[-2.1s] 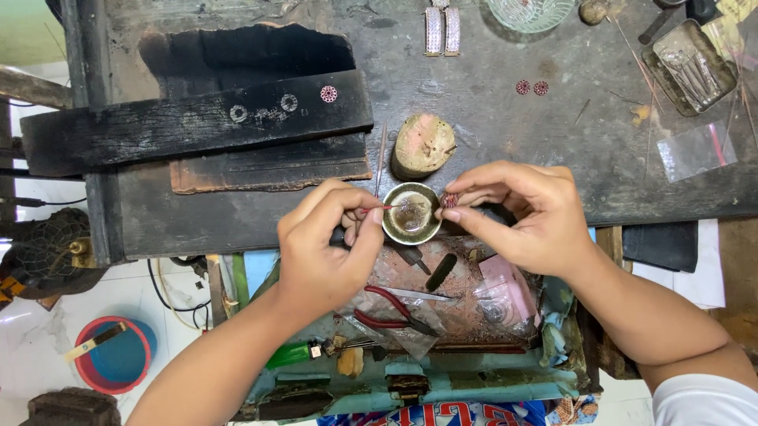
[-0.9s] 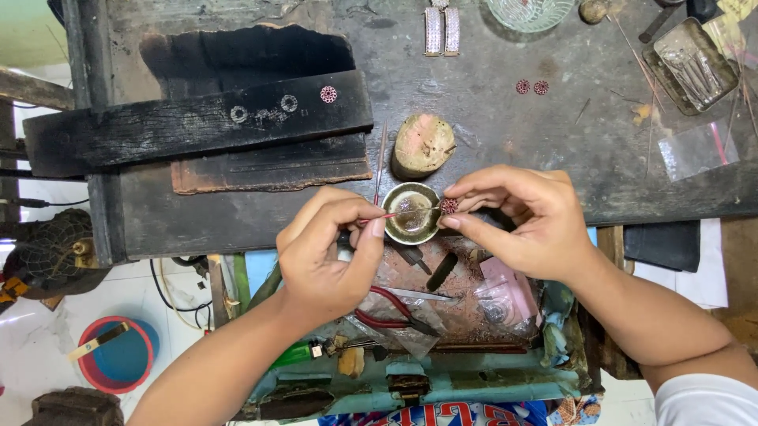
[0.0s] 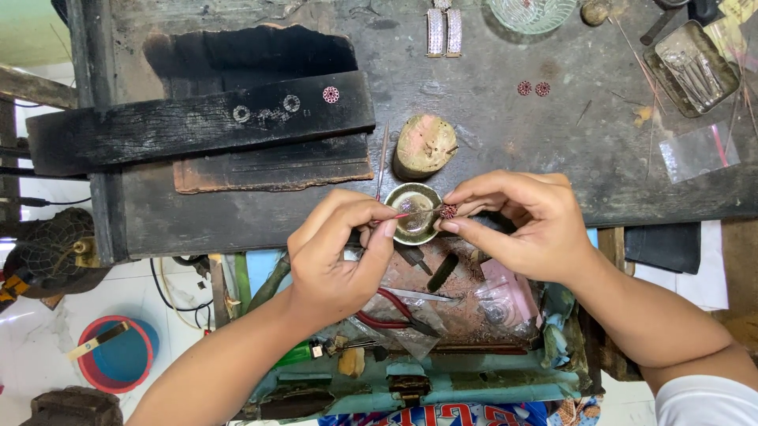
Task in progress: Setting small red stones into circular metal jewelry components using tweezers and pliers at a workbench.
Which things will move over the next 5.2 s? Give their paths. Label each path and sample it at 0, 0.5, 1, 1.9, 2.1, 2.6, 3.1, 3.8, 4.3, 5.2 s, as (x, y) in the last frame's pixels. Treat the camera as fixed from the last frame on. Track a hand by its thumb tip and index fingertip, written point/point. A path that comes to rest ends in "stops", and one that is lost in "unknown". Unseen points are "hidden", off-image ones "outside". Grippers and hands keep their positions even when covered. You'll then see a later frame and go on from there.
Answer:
thin red-handled pick: (404, 214) (405, 215) (393, 214) (394, 209) (394, 209) (395, 212) (399, 212) (399, 212) (400, 211) (383, 210)
round red-stone jewelry piece: (448, 212) (447, 212) (448, 207) (456, 194) (455, 196) (447, 208) (445, 212) (444, 211) stops
left hand: (389, 220)/(392, 213) (388, 221)/(395, 213) (379, 217)/(386, 214) (383, 213)/(387, 212) (383, 213)/(386, 214) (380, 216)/(384, 212) (385, 215)/(390, 212) (387, 215)/(392, 211) (386, 214)/(391, 211) (376, 210)/(380, 212)
right hand: (446, 226)/(452, 201) (446, 227)/(452, 199) (448, 223)/(452, 197) (453, 212)/(456, 182) (453, 213)/(458, 182) (449, 221)/(449, 192) (447, 224)/(449, 197) (447, 225)/(447, 197) (447, 225)/(447, 197) (448, 218)/(446, 193)

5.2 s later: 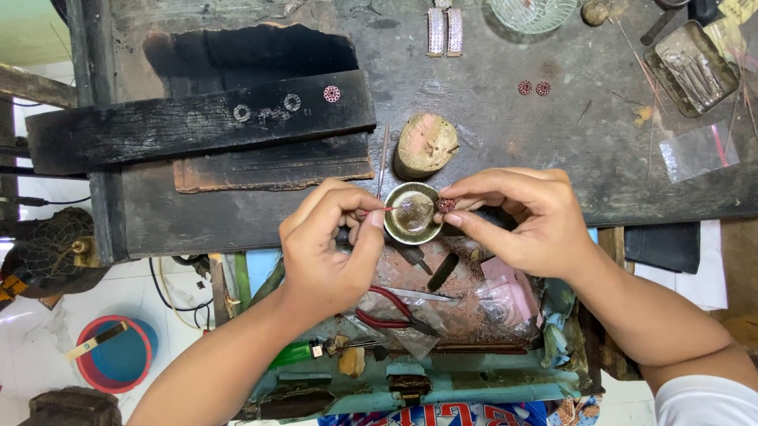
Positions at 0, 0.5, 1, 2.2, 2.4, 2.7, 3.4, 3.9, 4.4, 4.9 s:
thin red-handled pick: (384, 209) (392, 208) (395, 209) (400, 213) (399, 213) (399, 213) (400, 213) (400, 213) (385, 214) (390, 206)
round red-stone jewelry piece: (445, 205) (459, 191) (457, 193) (444, 211) (444, 212) (444, 211) (444, 210) (443, 211) (445, 209) (456, 196)
right hand: (448, 217)/(446, 193) (462, 205)/(461, 178) (456, 210)/(457, 181) (449, 225)/(448, 198) (449, 225)/(450, 199) (449, 224)/(448, 197) (449, 224)/(447, 197) (449, 224)/(448, 197) (450, 219)/(447, 197) (460, 210)/(459, 183)

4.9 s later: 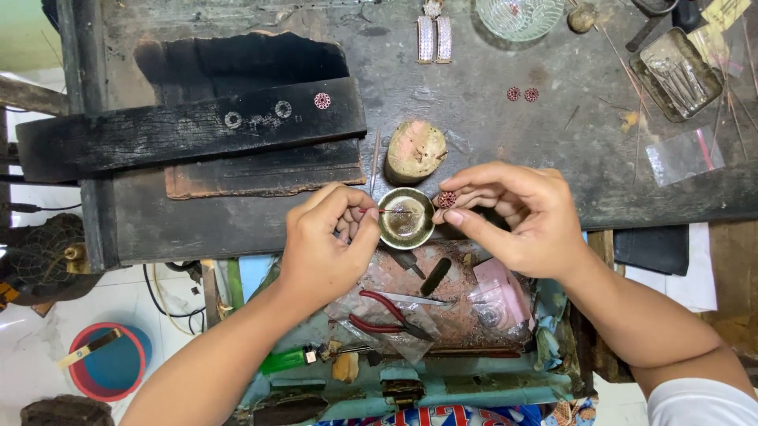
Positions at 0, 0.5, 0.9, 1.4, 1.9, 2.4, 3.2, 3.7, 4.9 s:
round red-stone jewelry piece: (447, 200) (444, 204) (443, 202) (440, 209) (435, 215) (434, 215) (438, 204) (445, 196) (443, 198)
right hand: (450, 214)/(449, 188) (442, 221)/(445, 192) (445, 217)/(444, 189) (444, 220)/(440, 192) (440, 227)/(440, 202) (440, 227)/(439, 201) (445, 215)/(440, 192) (444, 214)/(448, 183) (445, 211)/(448, 186)

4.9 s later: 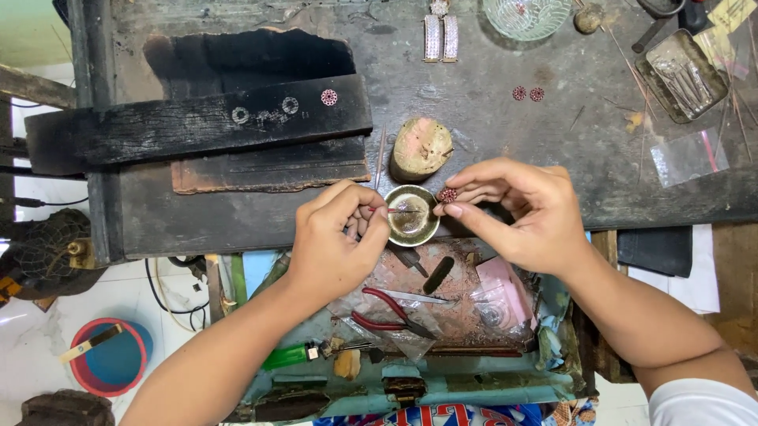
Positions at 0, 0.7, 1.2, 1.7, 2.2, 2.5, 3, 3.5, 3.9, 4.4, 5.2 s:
thin red-handled pick: (390, 211) (377, 208) (392, 214) (392, 214) (377, 207) (372, 199) (373, 195) stops
round red-stone jewelry piece: (448, 195) (443, 205) (438, 211) (438, 212) (438, 212) (437, 213) (341, 84) (287, 100) (292, 102) stops
left hand: (377, 213)/(383, 214) (368, 205)/(372, 213) (379, 215)/(386, 213) (381, 216)/(386, 213) (366, 207)/(372, 207) (366, 197)/(369, 194) (369, 198)/(371, 199) (369, 199)/(374, 199) stops
right hand: (449, 208)/(453, 184) (447, 216)/(447, 192) (444, 222)/(442, 198) (444, 223)/(441, 198) (444, 223)/(441, 196) (440, 221)/(435, 202) (355, 97)/(342, 72) (301, 105)/(280, 96) (306, 106)/(287, 92) (311, 104)/(282, 76) (544, 106)/(546, 75)

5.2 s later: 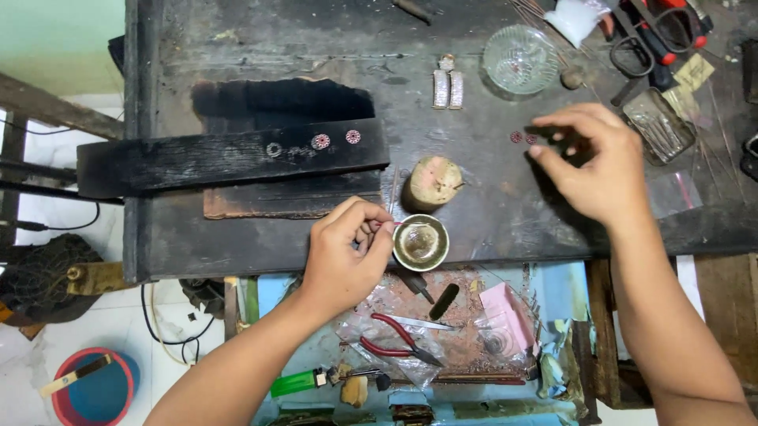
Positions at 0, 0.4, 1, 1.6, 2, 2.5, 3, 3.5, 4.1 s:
thin red-handled pick: (392, 224) (396, 225) (402, 230) (404, 233) (405, 236) (385, 229) (409, 240) stops
round red-stone jewelry piece: (516, 137) (519, 135) (486, 194) (475, 209) (485, 202) (469, 221) (458, 233) stops
left hand: (386, 225)/(392, 226) (389, 228)/(392, 230) (390, 233)/(392, 234) (393, 234)/(394, 235) (395, 235)/(395, 238) (380, 229)/(379, 232) (399, 243)/(400, 239) stops
right hand: (537, 148)/(538, 122) (518, 141)/(519, 126) (478, 211)/(485, 189) (468, 225)/(475, 201) (469, 224)/(480, 194) (457, 240)/(467, 215) (450, 250)/(461, 226) stops

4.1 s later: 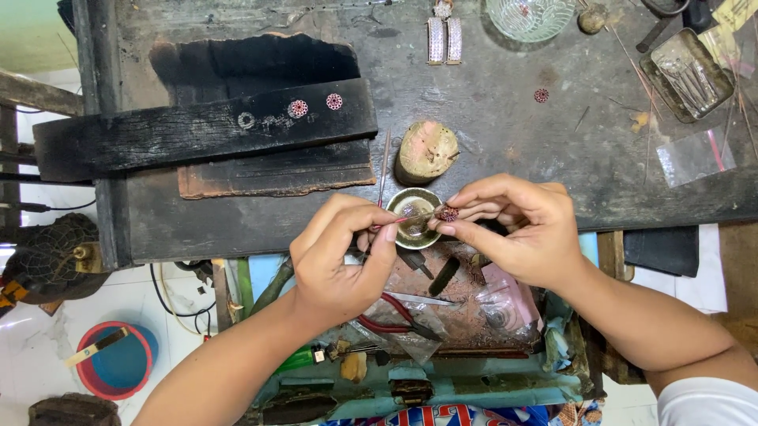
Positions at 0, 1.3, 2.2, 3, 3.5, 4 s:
round red-stone jewelry piece: (449, 214) (459, 187) (445, 213) (445, 212) (464, 182) (466, 184)
right hand: (444, 231)/(457, 203) (454, 204)/(464, 173) (443, 228)/(452, 203) (442, 229)/(451, 204) (462, 198)/(469, 165) (457, 201)/(469, 171)

